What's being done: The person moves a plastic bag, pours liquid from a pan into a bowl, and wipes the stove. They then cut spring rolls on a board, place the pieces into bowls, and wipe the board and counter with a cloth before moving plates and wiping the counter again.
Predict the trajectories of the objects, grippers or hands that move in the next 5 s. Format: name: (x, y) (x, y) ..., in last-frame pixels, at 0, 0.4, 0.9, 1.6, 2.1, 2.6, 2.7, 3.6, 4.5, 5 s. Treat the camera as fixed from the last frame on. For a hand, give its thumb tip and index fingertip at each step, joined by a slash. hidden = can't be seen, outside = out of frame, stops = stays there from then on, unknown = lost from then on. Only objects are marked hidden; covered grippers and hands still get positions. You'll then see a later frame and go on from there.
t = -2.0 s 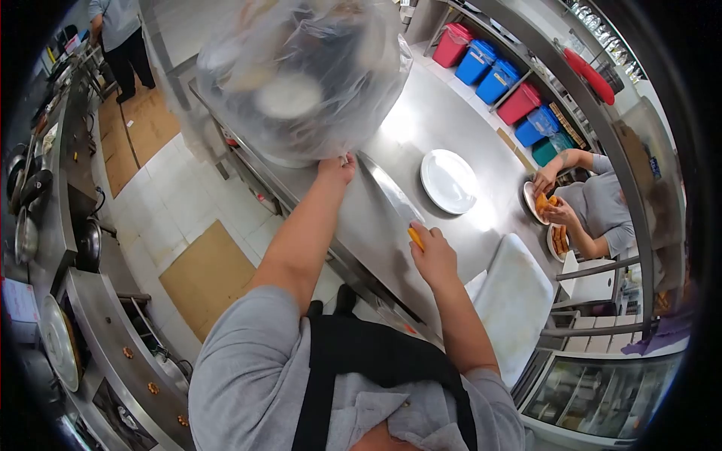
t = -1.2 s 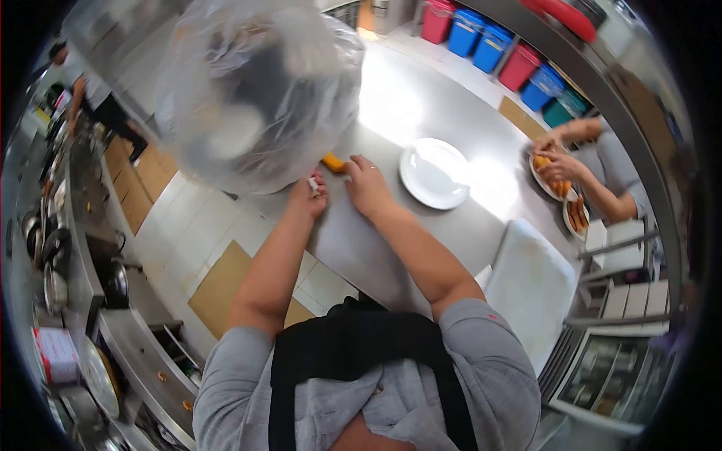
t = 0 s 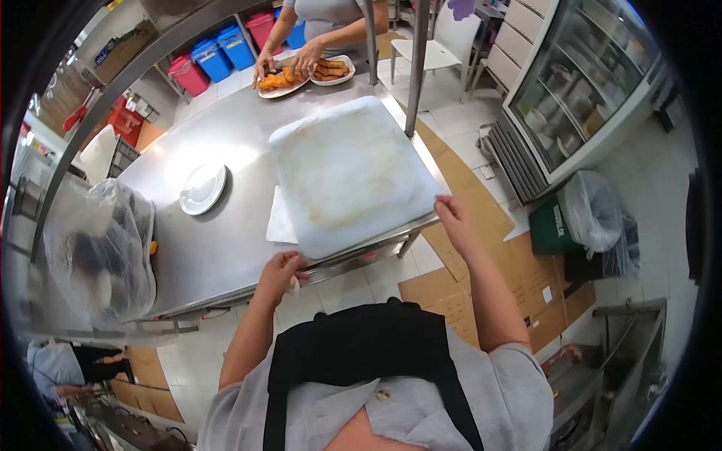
white plastic cutting board: (353, 175) (349, 174) (348, 174) (314, 145) (378, 150) (464, 174) (469, 178) (435, 137) (425, 133) (436, 149)
flat white paper napkin: (281, 220) (281, 220) (281, 220) (281, 220) (281, 220) (281, 220) (281, 220) (281, 220) (281, 220) (304, 215)
flat white paper napkin: hidden hidden hidden (342, 148) (342, 148) (342, 148) (342, 148) (352, 111) (355, 98) (352, 101)
crumpled white paper towel: (294, 284) (307, 271) (272, 261) (222, 223) (306, 278) (401, 287) (404, 289) hidden hidden hidden
left hand: (296, 256)/(301, 259) (310, 244)/(309, 249) (284, 231)/(289, 245) (222, 190)/(241, 203) (329, 260)/(335, 263) (425, 277)/(420, 291) (428, 278)/(426, 291) (366, 118)/(367, 114) (346, 108)/(358, 102) (318, 191)/(314, 186)
right hand: (434, 210)/(431, 206) (428, 182)/(434, 191) (427, 169)/(418, 180) (381, 105)/(379, 105) (431, 149)/(427, 135) (512, 249)/(505, 236) (514, 251)/(506, 235) (511, 259)/(500, 233) (505, 257)/(499, 240) (522, 246)/(511, 218)

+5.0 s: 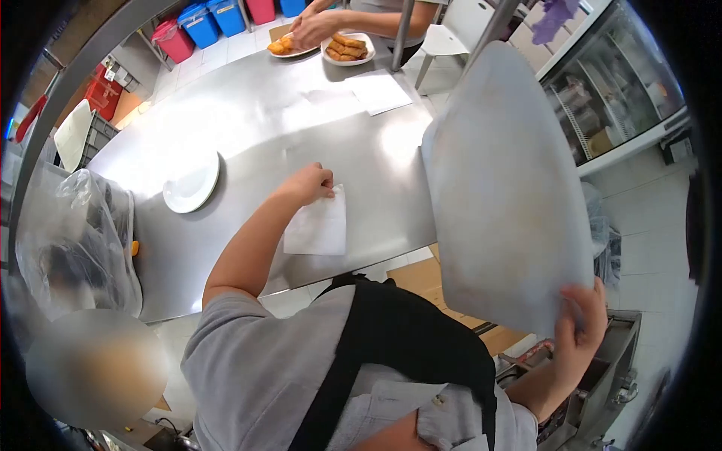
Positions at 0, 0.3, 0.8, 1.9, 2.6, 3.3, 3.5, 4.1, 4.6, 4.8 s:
white plastic cutting board: (508, 197) (516, 196) (530, 200) (522, 210) (508, 194) (442, 84) (440, 88) (444, 86) (445, 84) (444, 73)
flat white paper napkin: (317, 222) (370, 170) (399, 143) (386, 134) stops
crumpled white paper towel: hidden hidden hidden (431, 173) (424, 143) (367, 24) (372, 29) (350, 41) (332, 52) (325, 56)
left hand: (333, 194)/(327, 187) (386, 156)/(387, 152) (418, 137)/(419, 133) (444, 151)/(432, 150) (448, 121)/(431, 105) (372, 6)/(377, 12) (377, 11)/(378, 17) (382, 58)/(363, 49) (388, 65)/(373, 61) (336, 50)/(324, 54)
right hand: (569, 314)/(570, 293) (566, 316)/(568, 297) (555, 348)/(561, 329) (558, 340)/(564, 331) (559, 296)/(577, 272) (480, 106)/(491, 92) (471, 93)/(484, 87) (470, 104)/(486, 94) (466, 104)/(480, 95) (472, 125)/(490, 110)

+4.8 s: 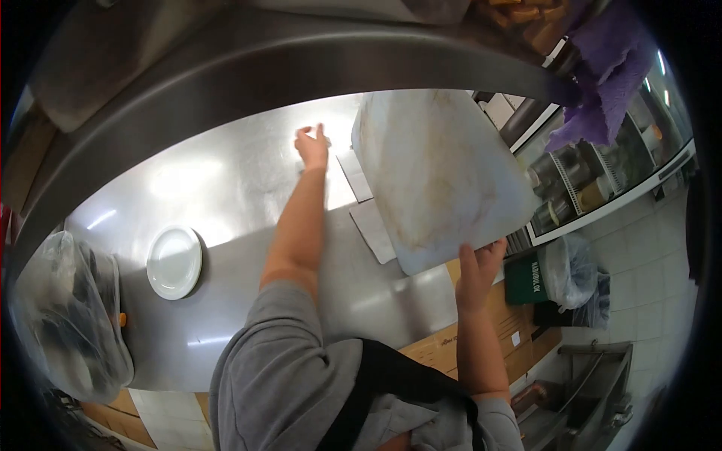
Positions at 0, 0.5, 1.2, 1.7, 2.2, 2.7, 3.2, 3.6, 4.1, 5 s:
white plastic cutting board: (440, 175) (420, 163) stops
crumpled white paper towel: (311, 133) (315, 130) (415, 348) (411, 401) (320, 322) (300, 257) (284, 193) (275, 150) (268, 115) hidden
left hand: (323, 127)/(310, 130) (323, 137)/(331, 129) (406, 366)/(425, 361) (420, 412)/(419, 381) (267, 444)/(276, 428) outside/(232, 445) (189, 386)/(190, 378) (176, 336)/(178, 332) (181, 337)/(183, 335) (165, 290)/(168, 293)
right hand: (465, 247)/(486, 224) (471, 316)/(476, 302) (458, 382)/(458, 373) (422, 414)/(420, 408) (323, 325)/(318, 308) (192, 418)/(181, 416) (188, 348)/(187, 346) (277, 157)/(269, 150) (266, 120)/(267, 114) (384, 369)/(375, 368)

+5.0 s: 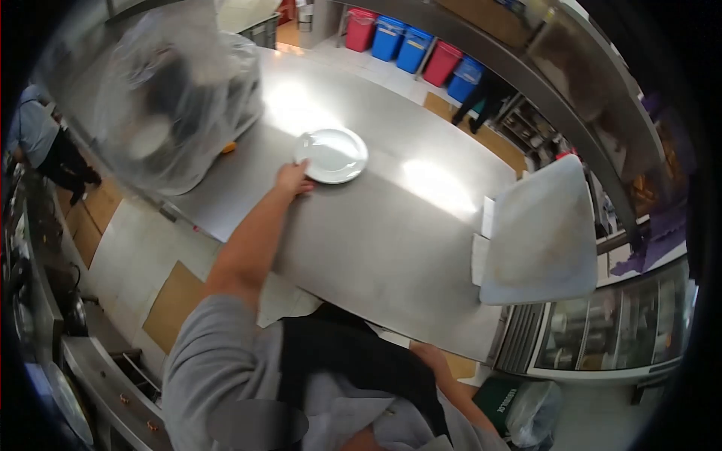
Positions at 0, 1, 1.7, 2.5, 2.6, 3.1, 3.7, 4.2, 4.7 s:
crumpled white paper towel: hidden (417, 331) (430, 319) (348, 172) (331, 169) (246, 177) (200, 258) (225, 237) (295, 136)
round white plate: (332, 154) (318, 159) (409, 225) stops
round white plate: hidden (313, 189) (313, 189) (300, 198) (291, 206) (199, 250) (153, 226) (147, 240) (132, 264)
left hand: (309, 164)/(300, 170) (304, 163)/(300, 158) (353, 200)/(338, 195) (265, 196)/(257, 188) (251, 205)/(244, 196) (178, 258)/(175, 252) (159, 229)/(161, 223) (140, 255)/(141, 249) (120, 286)/(121, 281)
right hand: (413, 359)/(407, 354) (426, 329)/(418, 324) (437, 317)/(431, 307) (350, 176)/(347, 170) (335, 173)/(332, 166) (257, 178)/(246, 172) (209, 251)/(197, 252) (238, 230)/(228, 227) (298, 138)/(295, 136)

